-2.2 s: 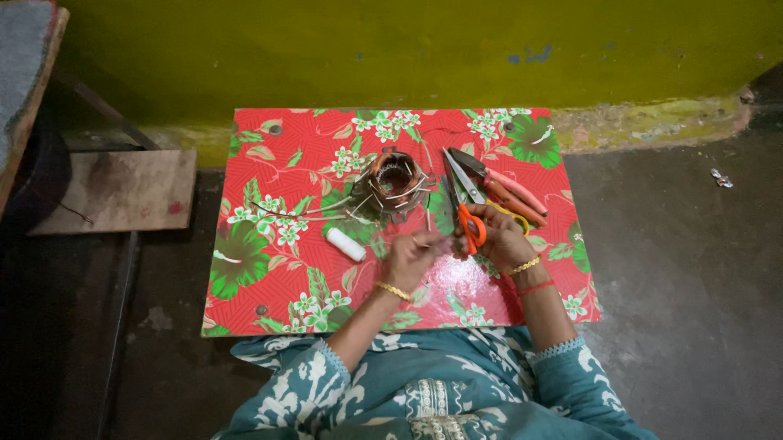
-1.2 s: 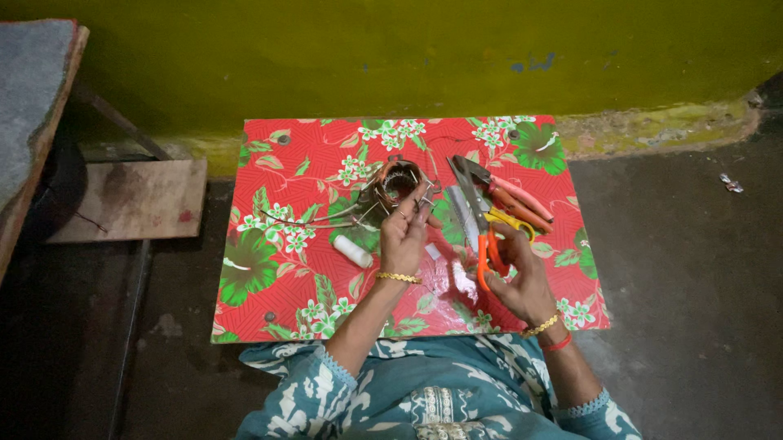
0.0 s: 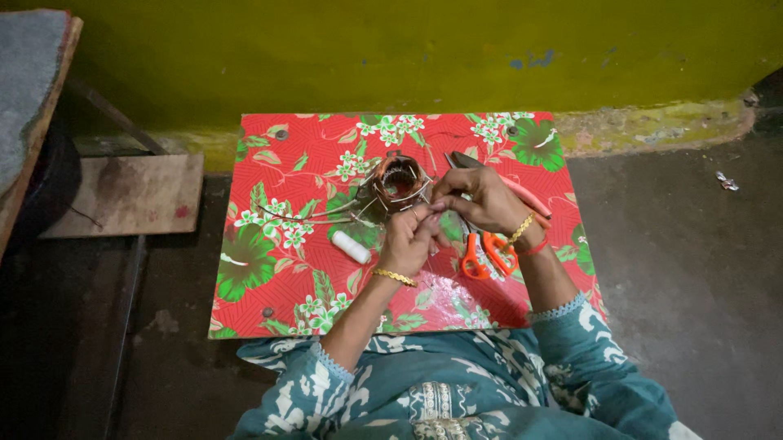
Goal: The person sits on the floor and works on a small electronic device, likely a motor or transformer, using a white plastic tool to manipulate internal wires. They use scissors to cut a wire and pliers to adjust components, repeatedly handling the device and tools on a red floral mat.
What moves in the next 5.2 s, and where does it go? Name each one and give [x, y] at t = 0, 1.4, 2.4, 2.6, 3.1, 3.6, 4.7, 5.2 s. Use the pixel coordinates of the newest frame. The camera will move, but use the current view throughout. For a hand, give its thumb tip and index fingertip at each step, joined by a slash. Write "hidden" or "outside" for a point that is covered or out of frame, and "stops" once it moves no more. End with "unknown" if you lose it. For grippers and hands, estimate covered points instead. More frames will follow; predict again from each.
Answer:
left hand: [436, 215]/[446, 213] [411, 185]/[413, 193] [411, 183]/[413, 189] [411, 182]/[413, 189] [409, 181]/[410, 192] [405, 180]/[406, 190] [403, 173]/[400, 183] [402, 176]/[400, 183]
right hand: [439, 205]/[439, 201] [423, 182]/[429, 198] [425, 175]/[429, 198] [432, 171]/[431, 184] [431, 187]/[429, 182] [426, 179]/[428, 177] [424, 178]/[427, 170] [419, 176]/[426, 181]

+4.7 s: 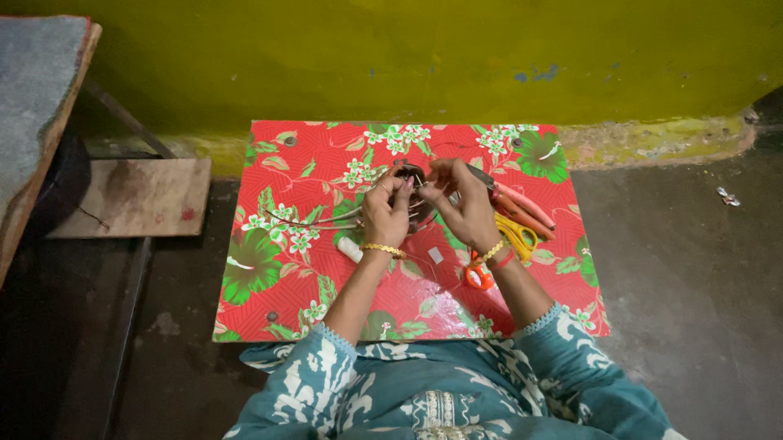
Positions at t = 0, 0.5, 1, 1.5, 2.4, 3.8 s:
left hand: [409, 180]/[406, 190] [409, 183]/[407, 190] [409, 185]/[409, 194] [411, 187]/[411, 197] [375, 189]/[384, 197] [348, 222]/[337, 215]
right hand: [430, 185]/[433, 177] [425, 183]/[432, 188] [435, 178]/[432, 176] [424, 189]/[431, 189] [411, 231]/[417, 222] [391, 228]/[395, 223]

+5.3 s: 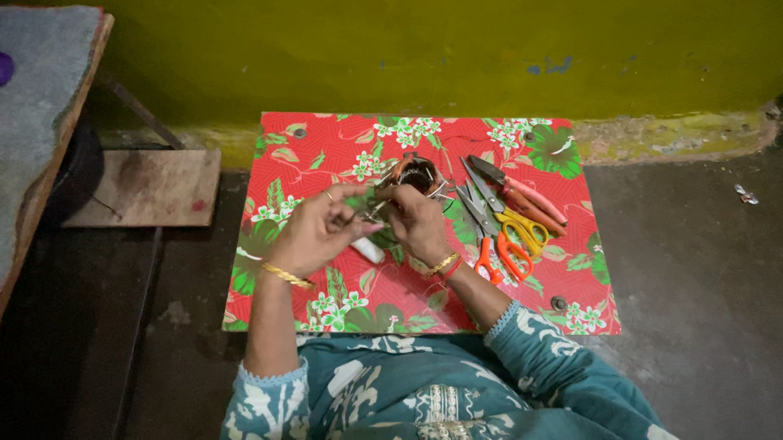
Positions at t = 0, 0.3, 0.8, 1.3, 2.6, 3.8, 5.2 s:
left hand: [374, 229]/[372, 189] [378, 212]/[374, 185] [375, 206]/[372, 196] [400, 211]/[406, 196] [407, 194]/[409, 190] [405, 193]/[410, 186] [406, 177]/[407, 171]
right hand: [387, 208]/[382, 195] [385, 212]/[385, 200] [411, 202]/[412, 186] [430, 189]/[417, 173] [429, 172]/[429, 189] [427, 186]/[431, 172] [424, 166]/[430, 171]

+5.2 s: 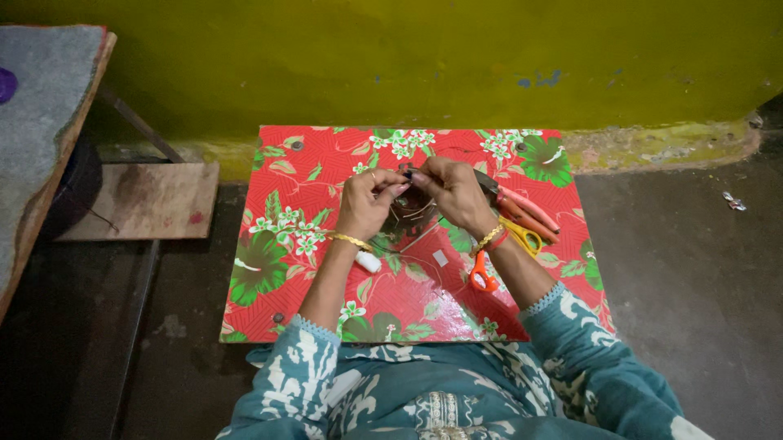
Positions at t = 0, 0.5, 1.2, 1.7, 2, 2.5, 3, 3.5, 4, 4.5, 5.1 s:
left hand: [402, 187]/[403, 181] [401, 189]/[404, 186] [406, 183]/[411, 192] [400, 182]/[400, 187] [399, 178]/[397, 194] [401, 185]/[404, 200] [404, 184]/[406, 198] [405, 181]/[402, 186] [402, 182]/[399, 192] [341, 161]/[350, 167] [340, 164]/[348, 172]
right hand: [419, 176]/[426, 181] [416, 197]/[417, 178] [415, 190]/[419, 187] [419, 183]/[427, 189] [415, 194]/[409, 181] [418, 196]/[412, 185] [413, 186]/[423, 182] [419, 174]/[420, 193] [417, 188]/[423, 187] [413, 232]/[414, 225] [378, 251]/[384, 245]

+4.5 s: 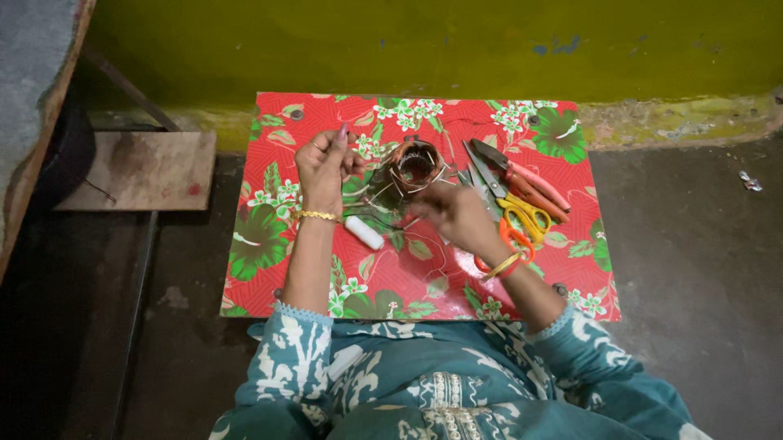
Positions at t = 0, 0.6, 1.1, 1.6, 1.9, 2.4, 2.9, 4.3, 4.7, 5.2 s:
left hand: [343, 134]/[352, 140] [342, 137]/[350, 145] [355, 152]/[360, 157] [389, 169]/[395, 167] [395, 172]/[396, 161] [404, 177]/[402, 167] [408, 179]/[409, 172] [408, 185]/[413, 182] stops
right hand: [417, 211]/[419, 204] [380, 229]/[386, 224] [410, 215]/[413, 205] [420, 204]/[422, 197] [421, 205]/[423, 198] [419, 207]/[421, 200] [424, 181]/[419, 157] [428, 187]/[428, 178] [426, 168]/[424, 184] [423, 174]/[429, 180]

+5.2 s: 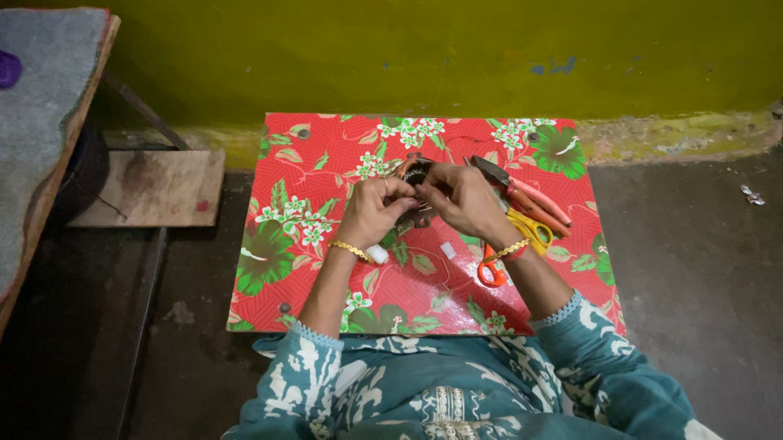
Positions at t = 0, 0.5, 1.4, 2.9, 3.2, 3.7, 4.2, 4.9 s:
left hand: [410, 201]/[412, 197] [408, 200]/[412, 196] [411, 194]/[413, 191] [409, 198]/[413, 193] [410, 197]/[414, 195] [383, 181]/[383, 170] [361, 180]/[358, 168] [362, 196]/[359, 177]
right hand: [426, 191]/[432, 196] [439, 186]/[436, 174] [432, 196]/[432, 190] [432, 193]/[426, 184] [427, 192]/[434, 187] [466, 160]/[457, 178] [444, 248]/[445, 244] [426, 250]/[432, 242]

